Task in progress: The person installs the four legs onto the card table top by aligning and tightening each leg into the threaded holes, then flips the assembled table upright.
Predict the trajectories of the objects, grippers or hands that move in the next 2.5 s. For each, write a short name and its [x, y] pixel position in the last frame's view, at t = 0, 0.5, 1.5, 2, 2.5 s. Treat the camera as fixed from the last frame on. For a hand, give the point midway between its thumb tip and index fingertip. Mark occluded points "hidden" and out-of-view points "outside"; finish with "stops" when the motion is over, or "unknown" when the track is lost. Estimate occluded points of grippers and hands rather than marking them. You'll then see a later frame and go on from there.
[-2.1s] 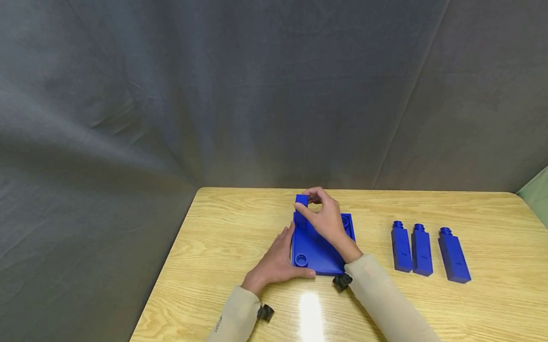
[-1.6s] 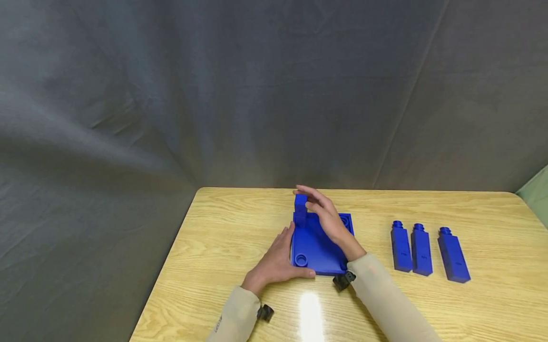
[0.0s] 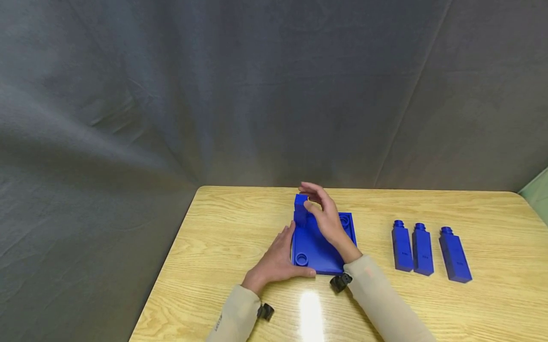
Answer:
right hand: [309, 192] [305, 196] [305, 199] [306, 198] [334, 194]

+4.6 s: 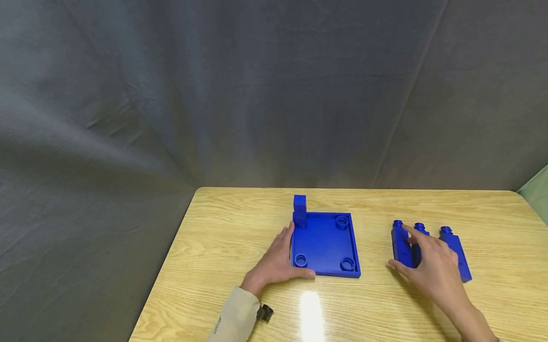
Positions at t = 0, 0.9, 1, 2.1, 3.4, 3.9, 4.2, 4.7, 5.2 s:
blue square table leg: [402, 245] [394, 244] [395, 244] [383, 245] [388, 235] [370, 215] [359, 210] [350, 208] [344, 209]
right hand: [403, 246] [394, 250] [394, 251] [392, 254] [400, 226] [377, 204] [365, 198] [356, 194] [348, 198]

